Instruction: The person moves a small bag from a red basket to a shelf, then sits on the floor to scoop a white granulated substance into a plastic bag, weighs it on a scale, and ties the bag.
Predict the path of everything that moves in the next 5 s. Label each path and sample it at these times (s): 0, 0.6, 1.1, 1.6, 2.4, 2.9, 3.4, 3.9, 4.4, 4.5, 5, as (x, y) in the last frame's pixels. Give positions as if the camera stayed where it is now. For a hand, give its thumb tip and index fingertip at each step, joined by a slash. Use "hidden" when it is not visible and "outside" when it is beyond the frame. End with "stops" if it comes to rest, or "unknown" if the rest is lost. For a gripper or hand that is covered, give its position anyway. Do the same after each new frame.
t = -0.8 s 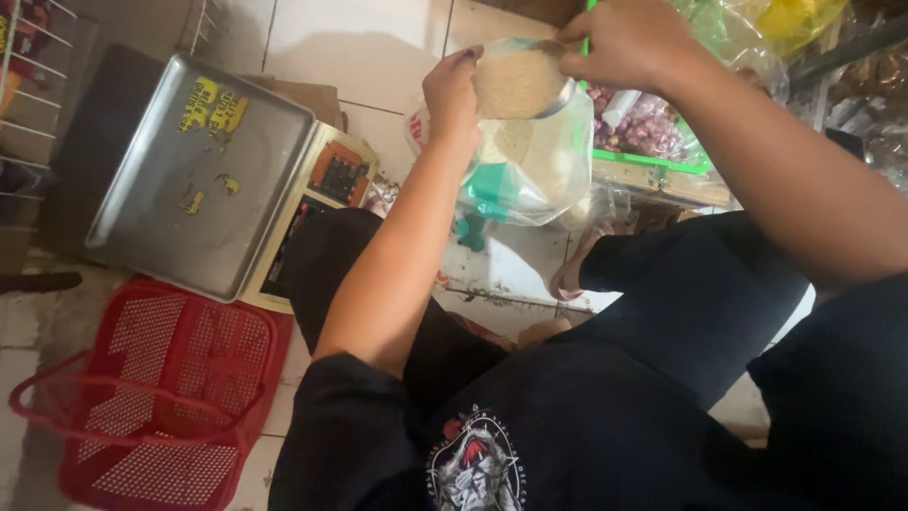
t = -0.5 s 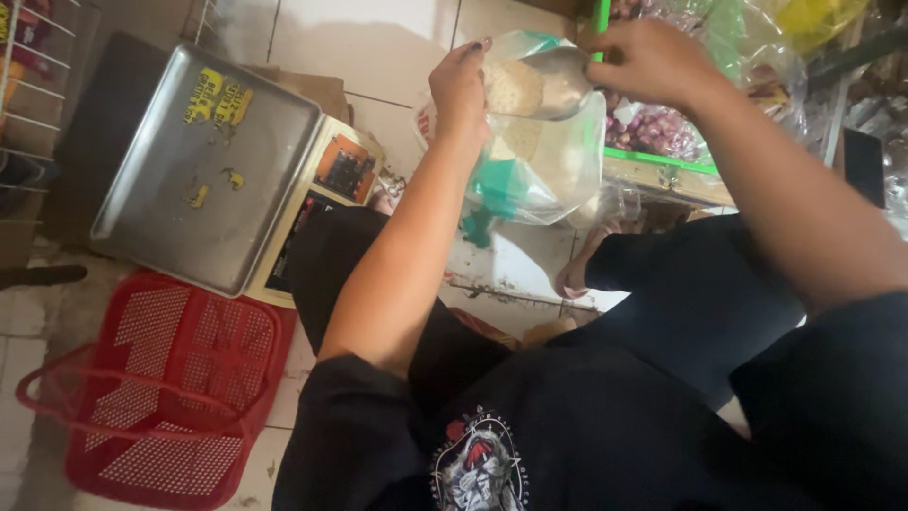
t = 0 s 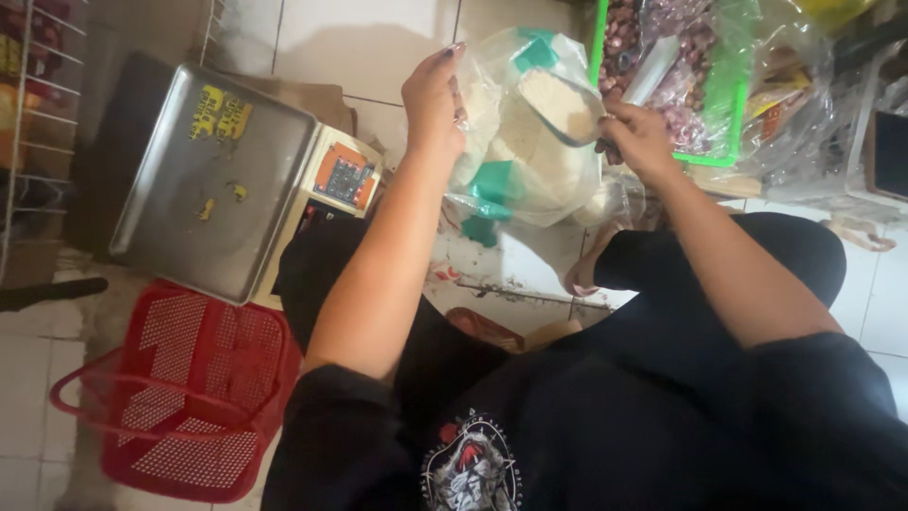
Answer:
metal scoop: (563, 108) (545, 128) (531, 143) stops
small clear bag of white granules: (475, 114) (498, 111) (503, 106) (559, 145) (605, 255) (535, 232) hidden hidden hidden hidden hidden
left hand: (458, 52)/(461, 50) (480, 67)/(490, 61) (470, 61)/(481, 58) (558, 75)/(576, 77) (543, 252)/(555, 228) (497, 214)/(495, 178) (483, 204)/(484, 183) (481, 197)/(484, 184) (493, 205)/(495, 181) (508, 210)/(501, 186) (539, 191)/(527, 161)
right hand: (602, 123)/(593, 111) (520, 110)/(519, 93) (538, 88)/(546, 69) (542, 148)/(544, 123) (627, 250)/(613, 253) (552, 231)/(548, 235) (562, 203)/(554, 211) (569, 193)/(564, 196) (593, 210)/(592, 187) (605, 179)/(609, 164) (623, 113)/(627, 98)

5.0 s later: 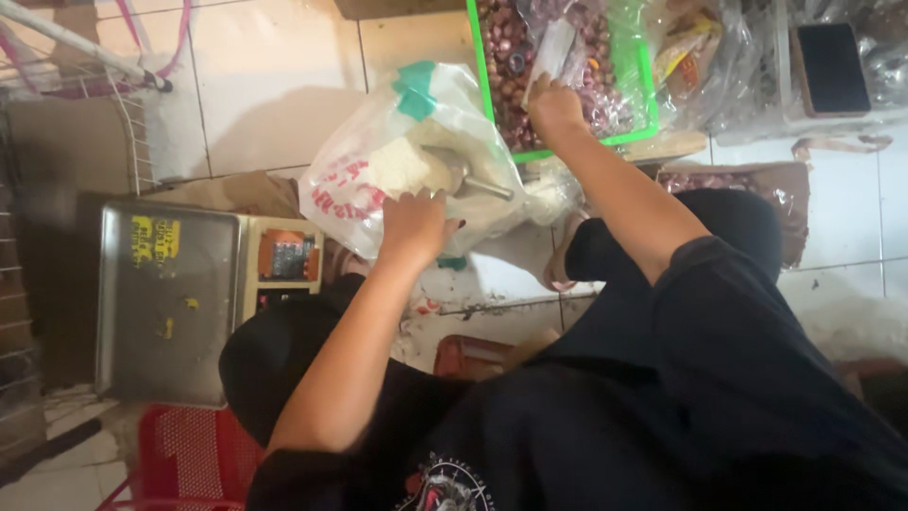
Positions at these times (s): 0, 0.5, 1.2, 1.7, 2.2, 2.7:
empty clear plastic bag: (553, 60) (554, 65) (470, 138) (405, 136) (427, 101) (417, 118)
left hand: (461, 223)/(441, 197) (485, 192)/(466, 173) (447, 131)/(453, 125) (295, 115)/(300, 119) (255, 116)/(259, 114) (251, 112)/(256, 130)
right hand: (542, 105)/(541, 89) (558, 61)/(573, 48) (463, 109)/(467, 105) (510, 93)/(507, 86) (567, 21)/(565, 19) (560, 28)/(564, 43)

